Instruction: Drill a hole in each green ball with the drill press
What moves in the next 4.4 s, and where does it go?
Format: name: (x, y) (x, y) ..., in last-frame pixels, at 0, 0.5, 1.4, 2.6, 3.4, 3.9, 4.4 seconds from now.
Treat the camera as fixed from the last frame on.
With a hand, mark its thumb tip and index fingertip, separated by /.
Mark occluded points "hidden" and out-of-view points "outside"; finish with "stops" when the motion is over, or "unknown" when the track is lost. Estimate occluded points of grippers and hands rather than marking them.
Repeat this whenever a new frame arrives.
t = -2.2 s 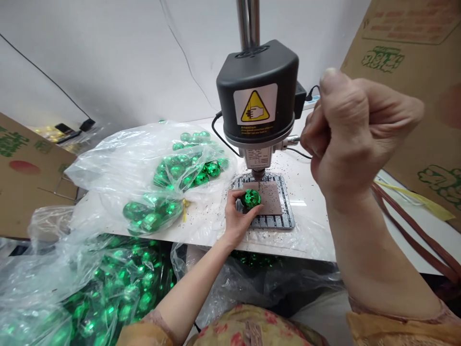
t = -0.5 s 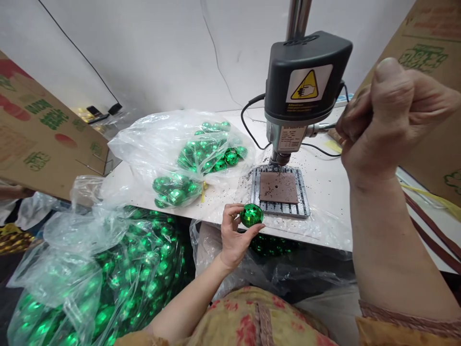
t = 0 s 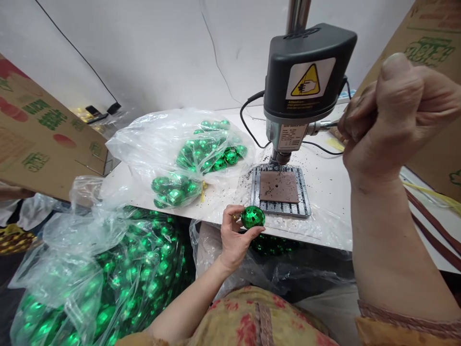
drill press feed lever: (331, 125) (330, 122) (338, 118) (350, 117) (345, 114) stops
shiny green ball: (253, 218) (269, 253) hidden hidden hidden hidden hidden
shiny green ball: (230, 156) (230, 156) (237, 159) (275, 176) (277, 179) stops
left hand: (262, 222)/(243, 210) (280, 275)/(282, 261) (241, 156)/(239, 152) (280, 180)/(272, 168) (283, 187)/(273, 173) stops
right hand: (393, 59)/(349, 122) (380, 72)/(353, 125) (374, 81)/(348, 125) (384, 78)/(348, 134) (390, 17)/(352, 96) (390, 25)/(352, 99) (377, 57)/(350, 119)

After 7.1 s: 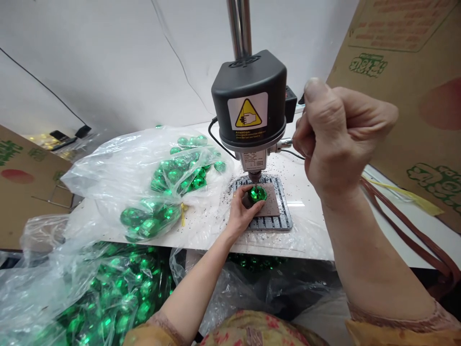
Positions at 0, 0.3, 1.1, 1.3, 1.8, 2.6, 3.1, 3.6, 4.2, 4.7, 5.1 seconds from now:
drill press feed lever: (291, 143) (290, 147) (291, 149) (292, 151) (291, 154) (285, 144) (285, 149) (284, 149) (288, 148) (289, 147) (294, 148)
shiny green ball: (257, 195) (257, 197) (257, 196) (257, 196) (257, 195) (241, 210) (263, 269) hidden hidden hidden hidden
shiny green ball: hidden hidden hidden hidden hidden (194, 184) (194, 184) (194, 184) (199, 179) (236, 200) (248, 196)
left hand: (263, 200)/(254, 187) (264, 200)/(255, 188) (263, 201)/(254, 187) (263, 201)/(254, 187) (264, 201)/(254, 188) (252, 213)/(234, 205) (269, 287)/(274, 279) (237, 246)/(246, 238) (207, 185)/(205, 175) (239, 197)/(233, 184) (254, 199)/(249, 185)
right hand: (307, 84)/(298, 140) (306, 117)/(299, 166) (302, 151)/(301, 187) (297, 160)/(304, 192) (289, 175)/(304, 200) (311, 80)/(295, 134) (316, 79)/(294, 136) (314, 91)/(294, 139) (313, 92)/(296, 140) (311, 86)/(299, 143) (319, 77)/(302, 144)

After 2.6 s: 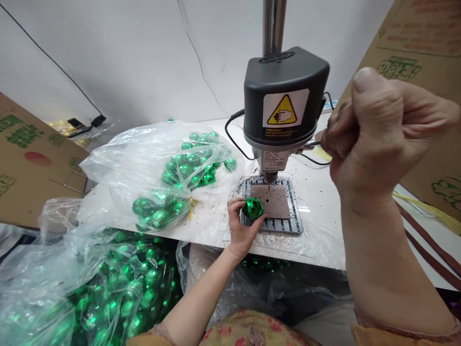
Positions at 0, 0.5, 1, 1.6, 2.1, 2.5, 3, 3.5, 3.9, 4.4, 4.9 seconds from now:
drill press feed lever: (318, 143) (317, 149) (317, 149) (321, 147) (325, 147) (331, 147) (332, 147) (331, 145) (330, 149) (325, 148) (323, 151)
shiny green ball: (252, 209) (271, 270) hidden hidden hidden hidden hidden hidden hidden hidden hidden
shiny green ball: (208, 178) (208, 178) (208, 178) (209, 175) (249, 199) (262, 196) (266, 196) (271, 197) stops
left hand: (263, 213)/(245, 204) (276, 289)/(282, 281) (246, 244)/(256, 237) (217, 181)/(216, 171) (251, 195)/(244, 183) (266, 199)/(260, 185) (270, 201)/(265, 186) (277, 202)/(268, 186) stops
right hand: (361, 75)/(332, 133) (368, 74)/(330, 136) (363, 87)/(330, 139) (362, 89)/(332, 140) (363, 82)/(336, 143) (378, 71)/(338, 144) (365, 82)/(339, 146) (365, 84)/(340, 146) (364, 104)/(334, 161) (354, 139)/(328, 180) (339, 156)/(330, 193)

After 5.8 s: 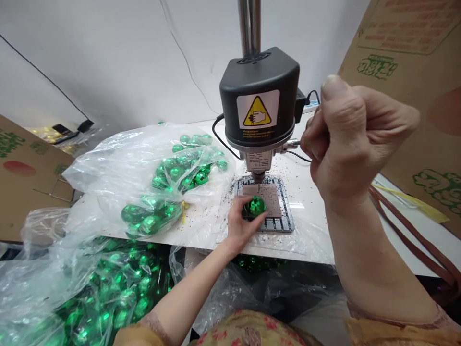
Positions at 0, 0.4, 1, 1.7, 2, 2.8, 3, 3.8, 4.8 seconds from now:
shiny green ball: (202, 177) (202, 177) (214, 179) (251, 194) (256, 195) (260, 196) (260, 196) (260, 196) (269, 271)
left hand: (266, 216)/(255, 201) (257, 271)/(258, 255) (219, 186)/(213, 172) (254, 199)/(252, 184) (261, 201)/(254, 187) (266, 202)/(258, 185) (266, 202)/(259, 185) (266, 202)/(259, 185) (275, 288)/(280, 278)
right hand: (328, 82)/(310, 141) (327, 85)/(303, 138) (327, 89)/(307, 141) (323, 90)/(315, 148) (324, 91)/(313, 148) (324, 123)/(306, 168) (324, 134)/(306, 173) (307, 162)/(312, 193) (320, 100)/(309, 151)

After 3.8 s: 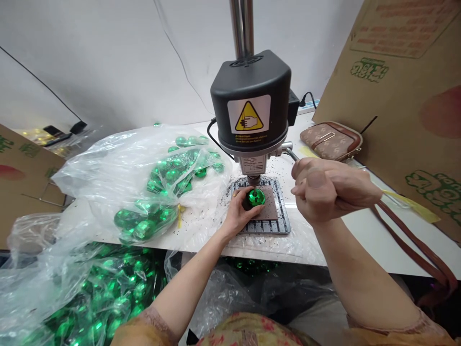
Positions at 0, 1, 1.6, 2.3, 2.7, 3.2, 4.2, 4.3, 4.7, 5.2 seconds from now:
shiny green ball: (256, 199) (266, 277) hidden hidden hidden hidden hidden hidden hidden hidden
shiny green ball: (218, 167) (218, 167) (217, 167) (230, 197) (245, 197) (252, 196) (256, 198) stops
left hand: (262, 204)/(255, 188) (272, 292)/(277, 282) (219, 172)/(223, 165) (238, 201)/(229, 184) (246, 193)/(241, 185) (256, 198)/(247, 184) (262, 205)/(253, 188) stops
right hand: (301, 167)/(307, 198) (312, 106)/(302, 157) (314, 106)/(301, 158) (317, 110)/(301, 161) (318, 110)/(305, 165) (317, 78)/(301, 141) (314, 141)/(302, 184) (317, 142)/(306, 187) (308, 159)/(306, 194) (296, 177)/(305, 203)

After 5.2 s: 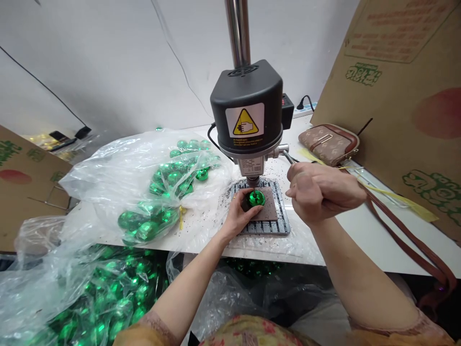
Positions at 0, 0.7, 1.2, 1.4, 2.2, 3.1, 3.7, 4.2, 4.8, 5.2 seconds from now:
drill press feed lever: (290, 159) (285, 152) (283, 152) (284, 151) (290, 155) (290, 153) (289, 155) (290, 158) (290, 154) (287, 155)
shiny green ball: (256, 199) (265, 279) hidden hidden hidden hidden hidden hidden hidden hidden
shiny green ball: (202, 175) (202, 175) (202, 176) (202, 176) (243, 201) (258, 199) (257, 200) (257, 199) (257, 200) (263, 277)
left hand: (261, 206)/(253, 190) (273, 307)/(273, 284) unknown
right hand: (291, 178)/(301, 202) (305, 108)/(295, 156) (305, 110)/(294, 158) (305, 110)/(294, 158) (305, 116)/(299, 164) (305, 118)/(299, 166) (305, 148)/(299, 188) (298, 164)/(304, 196) (295, 150)/(298, 188) (303, 108)/(297, 158)

